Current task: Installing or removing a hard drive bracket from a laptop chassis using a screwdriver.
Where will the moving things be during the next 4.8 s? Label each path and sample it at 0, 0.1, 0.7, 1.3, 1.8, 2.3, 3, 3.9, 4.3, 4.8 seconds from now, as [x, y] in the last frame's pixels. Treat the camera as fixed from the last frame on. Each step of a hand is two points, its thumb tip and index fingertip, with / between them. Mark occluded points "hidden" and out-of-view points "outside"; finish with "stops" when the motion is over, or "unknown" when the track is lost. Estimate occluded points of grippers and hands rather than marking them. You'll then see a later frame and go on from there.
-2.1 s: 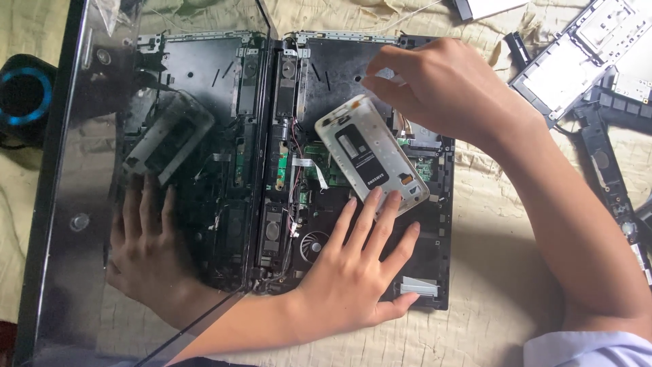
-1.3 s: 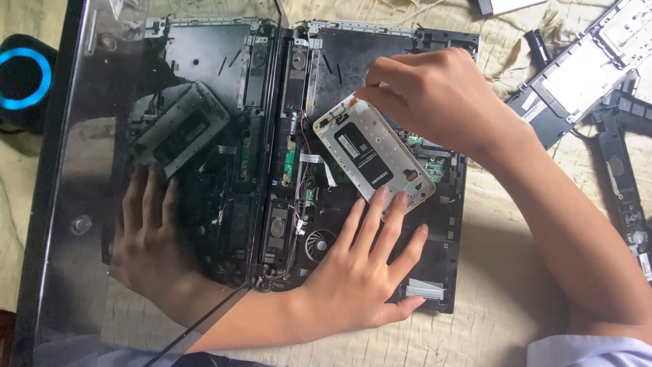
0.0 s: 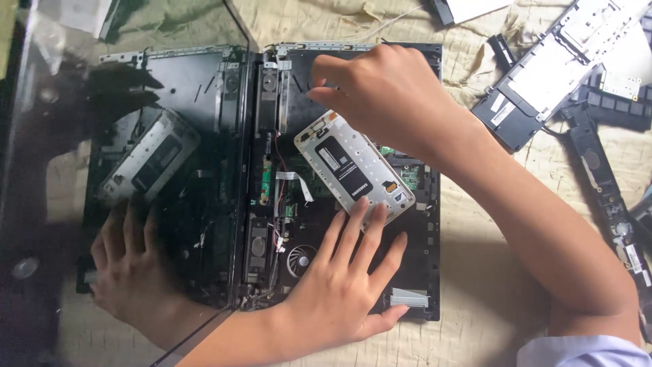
silver Samsung phone frame: [354, 171] [355, 169] [355, 169] [355, 169] [355, 169] [355, 169] [355, 169] [355, 167] [358, 165] [355, 153]
small white screwdriver: hidden hidden [341, 97] [345, 100] [343, 87] [356, 83] [355, 84] [335, 115] [365, 105] [410, 91]
left hand: [407, 310]/[404, 236] [408, 310]/[404, 235] [409, 308]/[406, 236] [409, 309]/[406, 236] [410, 308]/[407, 236] [409, 310]/[405, 236] [408, 308]/[403, 235] [408, 309]/[403, 235] [406, 305]/[395, 223] [406, 306]/[408, 238]
right hand: [317, 91]/[332, 85] [324, 86]/[319, 79] [347, 99]/[330, 92] [334, 105]/[328, 82] [343, 92]/[331, 78] [336, 84]/[333, 79] [352, 91]/[349, 91] [355, 101]/[354, 104] [398, 98]/[404, 103] [450, 125]/[449, 142]

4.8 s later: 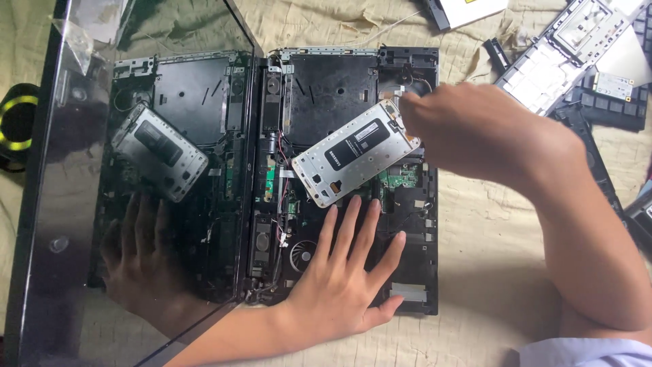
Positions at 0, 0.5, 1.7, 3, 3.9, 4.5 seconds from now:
small white screwdriver: [407, 92] hidden [458, 106] [437, 126] [437, 126] [435, 131]
left hand: [404, 300]/[406, 232] [404, 297]/[404, 237] [401, 293]/[395, 227] stops
right hand: [446, 125]/[445, 140] [309, 77]/[296, 82] [441, 113]/[459, 107] [419, 138]/[429, 131] [415, 142]/[434, 138] [415, 145]/[430, 137]

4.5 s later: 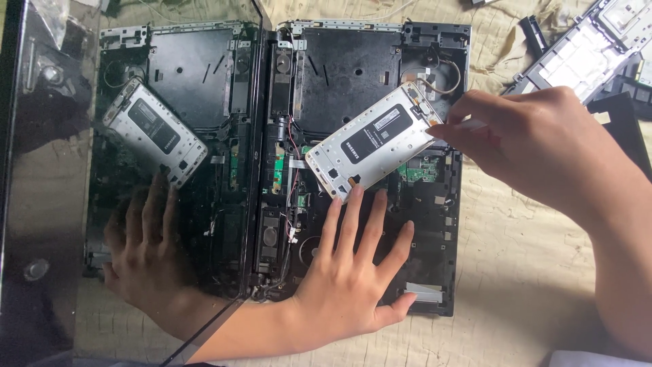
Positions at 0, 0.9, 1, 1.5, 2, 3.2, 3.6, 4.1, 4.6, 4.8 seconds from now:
silver Samsung phone frame: [374, 140] [375, 142] [374, 142] [374, 141] [375, 142] [371, 138] [369, 138] [369, 138] [362, 136] [361, 135]
small white screwdriver: [464, 125] [447, 124] [448, 125] [456, 135] [458, 131] [454, 117] [455, 118] [458, 118] [444, 119] [434, 127]
right hand: [439, 141]/[457, 132] [438, 140]/[428, 123] [440, 139]/[426, 122] [445, 139]/[421, 122] [442, 136]/[420, 94] [432, 122]/[436, 100] [429, 124]/[432, 98] [428, 118]/[435, 102] [428, 127]/[426, 108] [417, 131]/[422, 130]

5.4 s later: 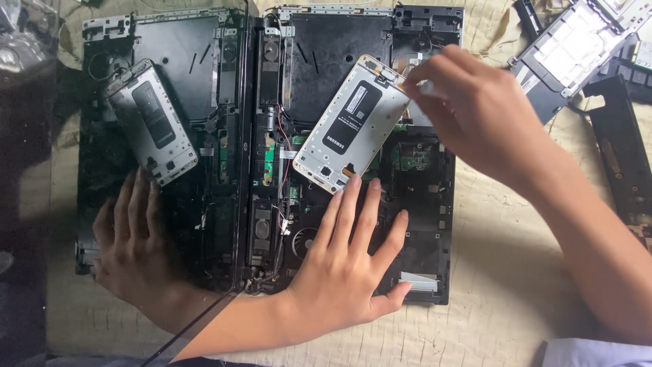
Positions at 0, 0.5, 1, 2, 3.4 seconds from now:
silver Samsung phone frame: [352, 124] [354, 122] [370, 77] [373, 82] [373, 82]
small white screwdriver: [428, 90] [415, 109] [416, 105] [497, 69] [470, 104]
left hand: [411, 282]/[404, 213] [409, 283]/[403, 214] [409, 285]/[404, 216] [409, 287]/[399, 221] [423, 274]/[435, 214]
right hand: [413, 91]/[419, 87] [417, 106]/[429, 115] [422, 109]/[433, 116] [459, 61]/[469, 70] [479, 81]/[463, 101]

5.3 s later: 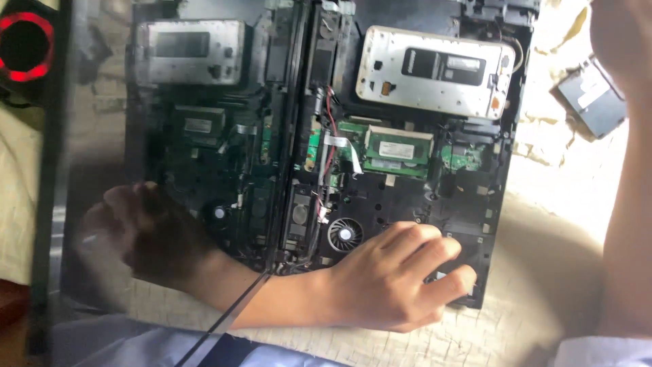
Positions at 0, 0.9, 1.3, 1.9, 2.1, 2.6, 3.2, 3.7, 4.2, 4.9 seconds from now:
silver Samsung phone frame: [435, 72] [435, 72] [433, 124] stops
small white screwdriver: hidden [520, 15] [527, 49] [480, 65] [480, 62] [484, 59] [449, 57] [448, 55] [461, 54] [480, 65]
left hand: [445, 282]/[458, 274] [463, 275]/[469, 251] [432, 240]/[428, 188] [431, 240]/[434, 181] [432, 240]/[434, 181] [432, 238]/[432, 181] [431, 238]/[430, 180] [431, 239]/[433, 180] stops
right hand: outside [490, 23]/[487, 36] [479, 71]/[495, 80] [452, 67]/[469, 73] [454, 67]/[476, 70] [462, 66]/[467, 68] [453, 62]/[428, 33] [419, 64]/[441, 49] [440, 62]/[451, 48] [464, 71]/[436, 17]

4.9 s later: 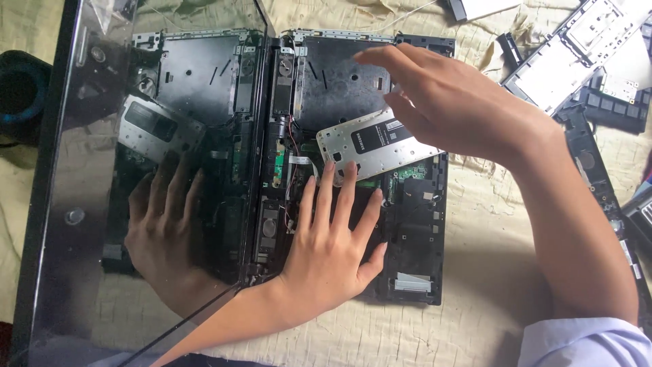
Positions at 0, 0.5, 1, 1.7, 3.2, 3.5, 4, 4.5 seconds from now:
small white screwdriver: [399, 92] [401, 90] [401, 93] [404, 96] [423, 88] [404, 94] [384, 114] hidden
right hand: [387, 97]/[361, 58] [386, 103]/[375, 70] [375, 101]/[379, 82] [390, 100]/[373, 75] [402, 102]/[405, 100] [397, 107]/[410, 111] [409, 110]/[407, 132] [412, 99]/[412, 115]

